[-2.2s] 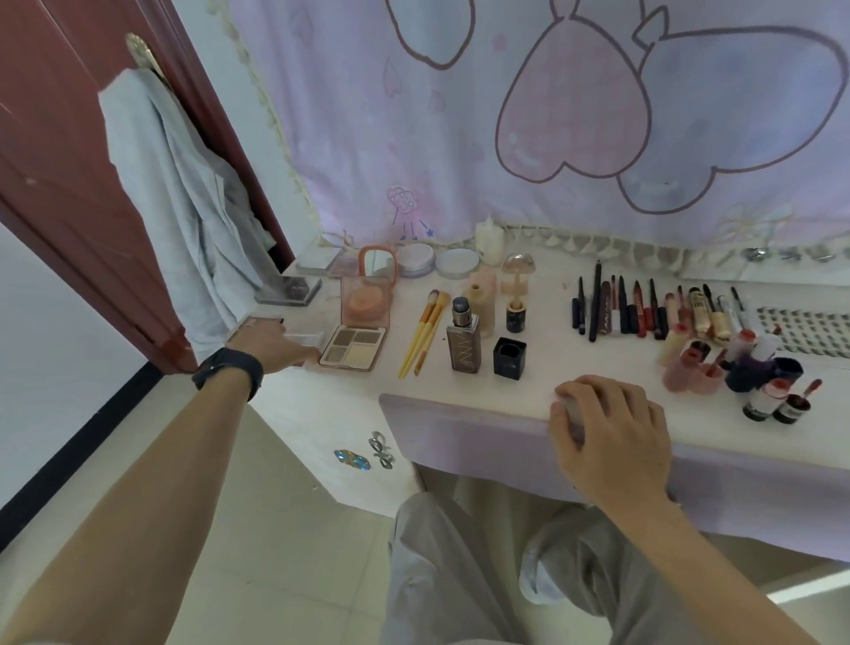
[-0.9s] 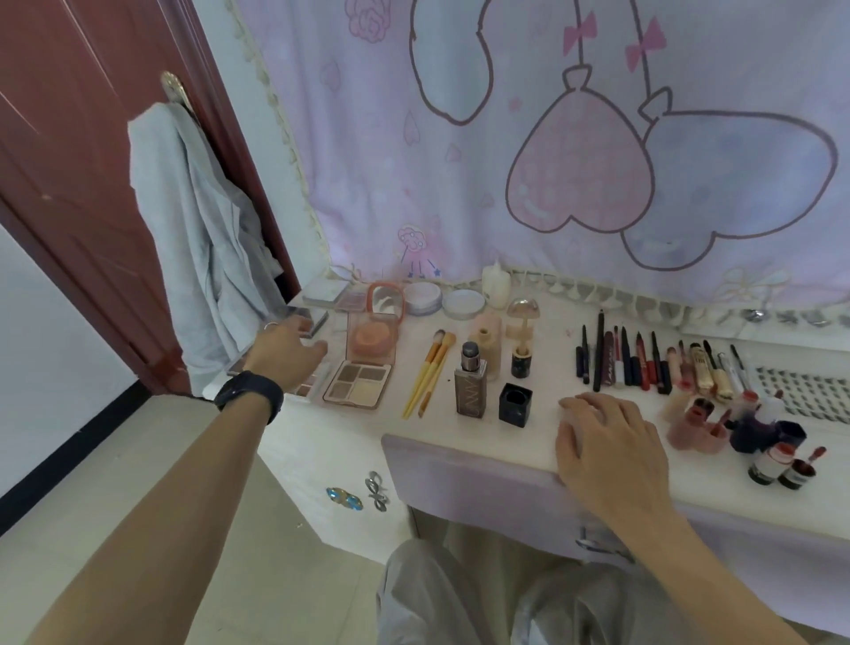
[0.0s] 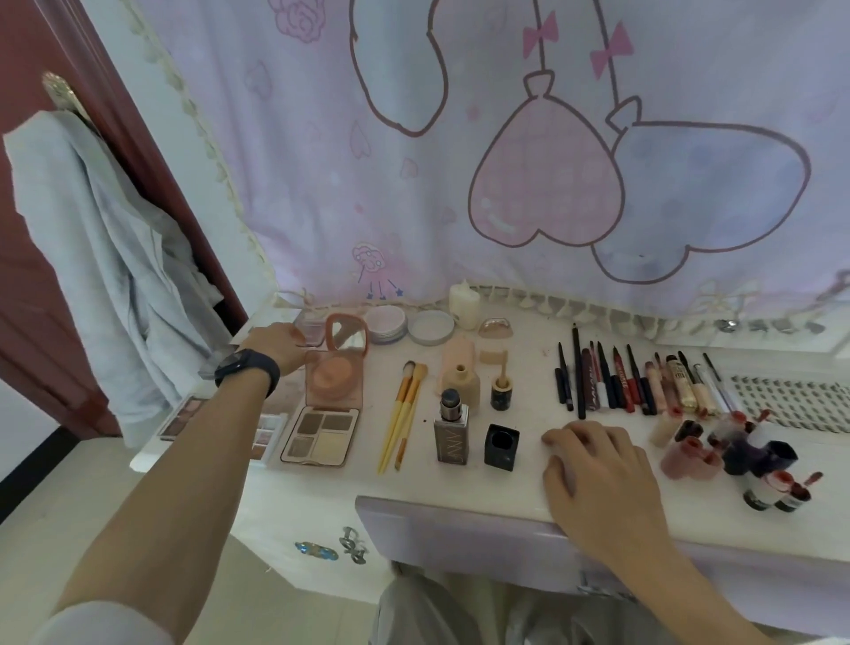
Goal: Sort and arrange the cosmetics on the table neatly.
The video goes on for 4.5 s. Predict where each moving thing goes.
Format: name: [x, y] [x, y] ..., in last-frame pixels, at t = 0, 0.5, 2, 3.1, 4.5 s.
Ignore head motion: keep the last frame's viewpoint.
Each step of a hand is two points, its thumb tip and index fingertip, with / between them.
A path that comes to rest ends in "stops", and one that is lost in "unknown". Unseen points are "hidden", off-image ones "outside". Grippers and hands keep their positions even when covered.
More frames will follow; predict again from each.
small clear case with white powder: hidden [285, 319] [583, 494] [578, 493] [538, 510]
left hand: [326, 350]/[303, 348] [290, 300]/[273, 299] [629, 548]/[599, 468] [600, 507]/[568, 457] [583, 544]/[549, 476]
right hand: [560, 462]/[553, 446] [561, 466]/[555, 447] [605, 514]/[580, 502] [604, 485]/[584, 489] [583, 479]/[568, 481]

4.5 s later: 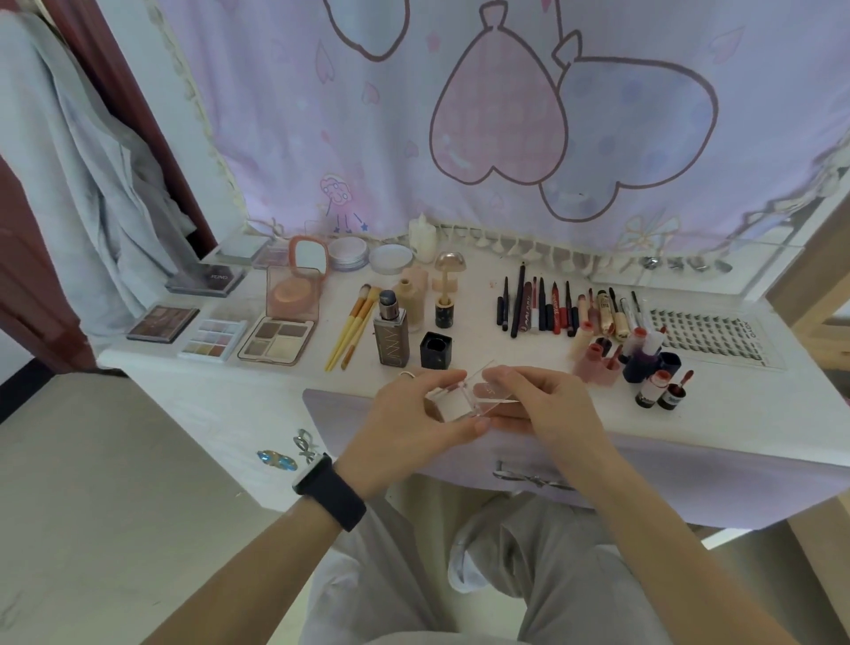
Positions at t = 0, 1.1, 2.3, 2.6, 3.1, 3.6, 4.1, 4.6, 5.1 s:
small clear case with white powder: [458, 400] [257, 331] hidden hidden [258, 288] stops
clear red-brown eyeshadow quad: [272, 254] [272, 254] [272, 254] [272, 254] [272, 254] [272, 254] [272, 254] [272, 260] [265, 222]
left hand: [485, 415]/[468, 369] [280, 334]/[258, 312] [280, 276]/[253, 289] [280, 268]/[251, 285] [277, 240]/[269, 239] [279, 255]/[270, 253] [288, 254]/[283, 258] [284, 248]/[272, 258] [272, 219]/[273, 214]
right hand: [495, 370]/[483, 372] [485, 398]/[487, 370] [483, 375]/[482, 361] stops

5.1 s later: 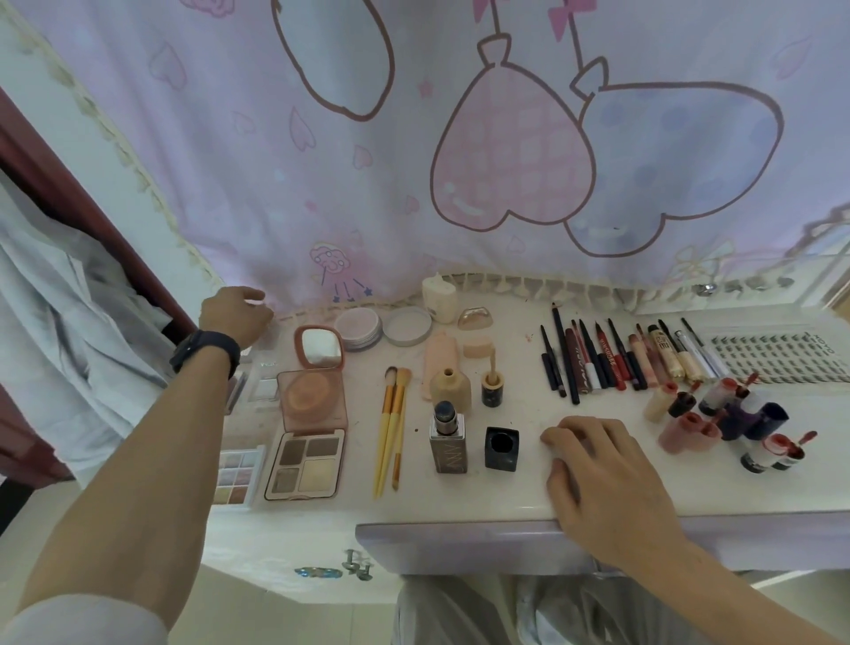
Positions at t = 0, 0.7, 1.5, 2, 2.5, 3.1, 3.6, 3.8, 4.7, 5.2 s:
clear red-brown eyeshadow quad: [262, 317] [387, 331] [648, 489] [659, 525] [635, 514] [621, 509] [614, 506] [592, 502] [556, 559] [540, 560]
left hand: [266, 307]/[264, 299] [346, 329]/[348, 281] [652, 471]/[596, 427] [658, 513]/[658, 518] [636, 504]/[649, 514] [618, 484]/[626, 495] [609, 487]/[613, 495] [582, 485]/[596, 491] [575, 545]/[547, 504] [565, 586]/[522, 489]
right hand: [560, 466]/[552, 441] [554, 457]/[545, 436] [642, 522]/[629, 463] [656, 552]/[630, 468] [642, 516]/[601, 458] [627, 518]/[588, 439] [618, 496]/[591, 422] [620, 480]/[592, 454] [602, 466]/[588, 478] [585, 495]/[566, 498]

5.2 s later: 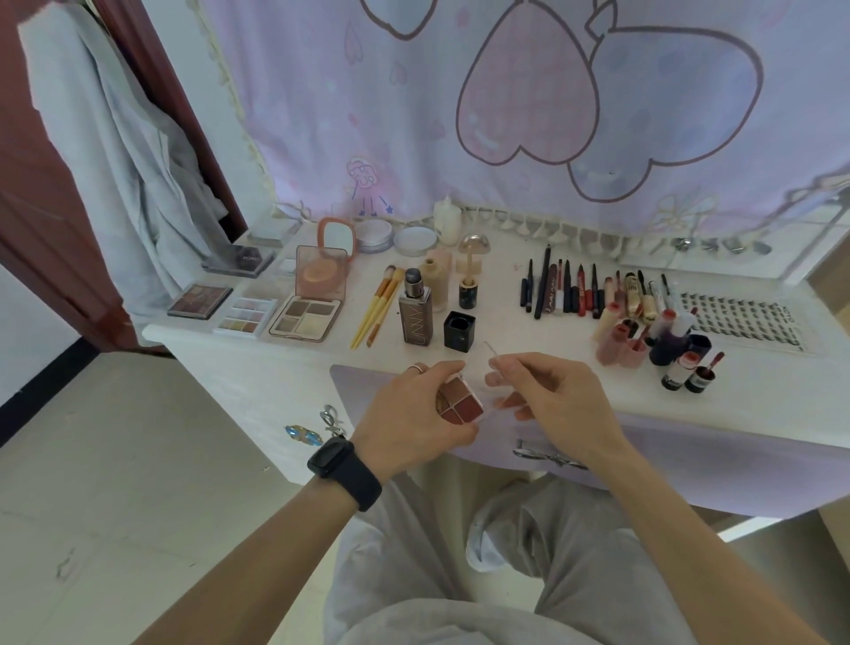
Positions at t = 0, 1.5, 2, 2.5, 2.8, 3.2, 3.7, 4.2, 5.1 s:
clear red-brown eyeshadow quad: [460, 400] [275, 209] [305, 212] [313, 223] [313, 227] [310, 226] stops
silver square mirrored powder compact: [274, 229] [274, 229] [274, 229] [274, 229] [274, 229] [275, 227] [277, 225] [241, 164] [507, 330]
left hand: [476, 425]/[464, 358] [294, 200]/[264, 197] [321, 210]/[300, 216] [329, 221]/[303, 224] [329, 220]/[304, 232] [293, 214]/[282, 203] [293, 230]/[275, 223] [261, 172]/[243, 172] [514, 374]/[510, 274]
right hand: [506, 357]/[491, 359] [492, 341]/[494, 328] [487, 341]/[489, 326] [488, 338]/[488, 324] [487, 339]/[489, 324] [489, 340]/[489, 325] [486, 341]/[488, 325] [494, 353]/[489, 326] [536, 311]/[514, 338]

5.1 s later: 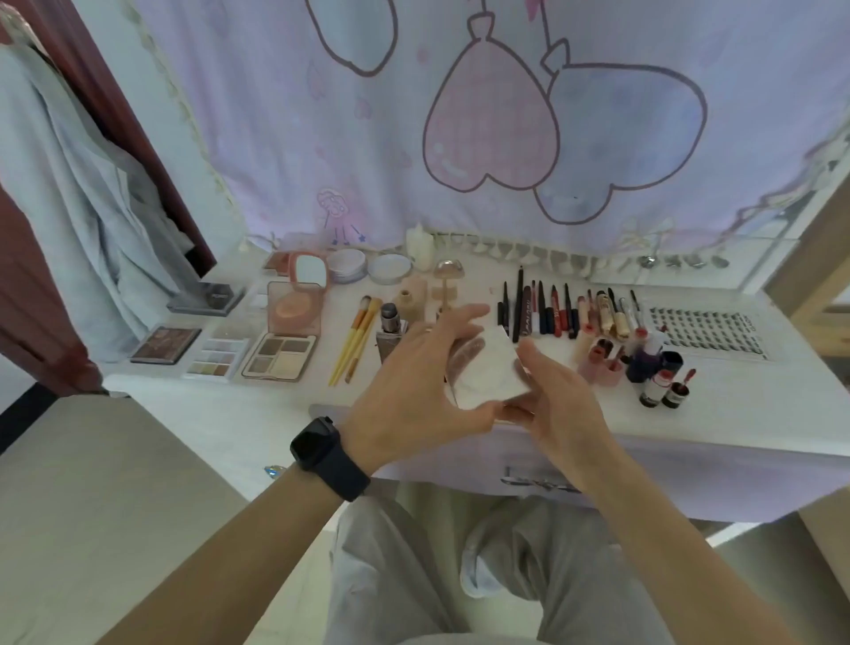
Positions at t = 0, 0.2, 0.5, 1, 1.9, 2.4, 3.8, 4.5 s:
silver square mirrored powder compact: [489, 370] [514, 391] [519, 398] [515, 413] [498, 394] [511, 399] stops
left hand: [498, 409]/[487, 309] [527, 432]/[507, 333] [537, 436]/[504, 351] [529, 451]/[513, 366] [497, 361]/[505, 379] [506, 378]/[497, 359] [511, 365]/[509, 386] [514, 368]/[510, 390]
right hand: [515, 344]/[495, 369] [526, 374]/[518, 399] [529, 392]/[513, 403] [515, 409]/[501, 397] [504, 425]/[497, 376] [509, 393]/[506, 373] [509, 410]/[495, 344] [513, 417]/[499, 348]

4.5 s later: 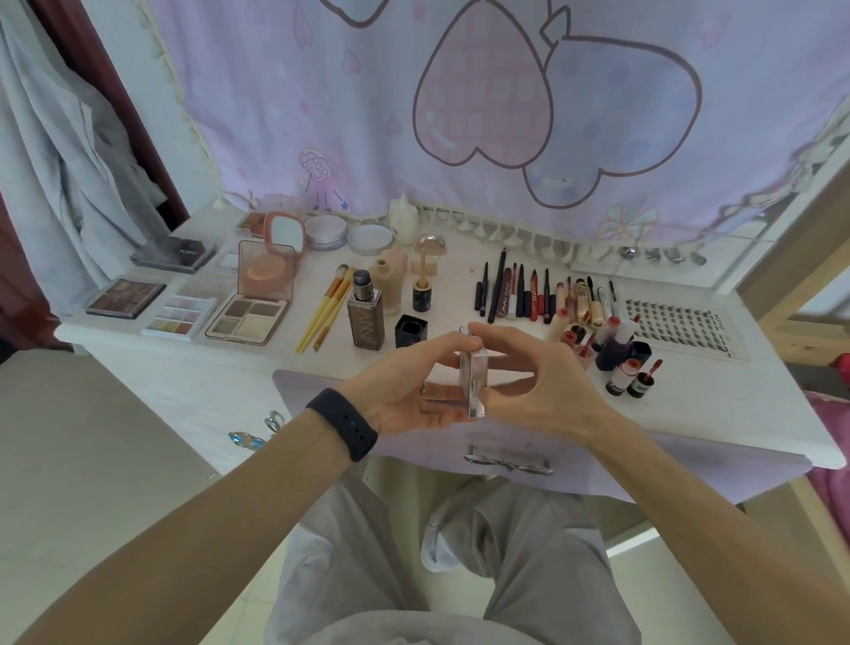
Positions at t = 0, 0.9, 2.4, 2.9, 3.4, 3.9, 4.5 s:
silver square mirrored powder compact: [473, 372] [474, 371] [487, 390] [477, 347] [473, 369] [483, 372] [462, 388]
left hand: [482, 344]/[477, 367] [484, 416]/[475, 327] [499, 377]/[487, 361] [471, 318]/[497, 348] [457, 341]/[479, 377] [453, 371]/[482, 382] [465, 399]/[459, 372]
right hand: [477, 394]/[470, 324] [486, 384]/[466, 341] [497, 405]/[477, 349] [493, 345]/[473, 326] [520, 329]/[499, 372] [500, 329]/[488, 349] [490, 342]/[488, 370]

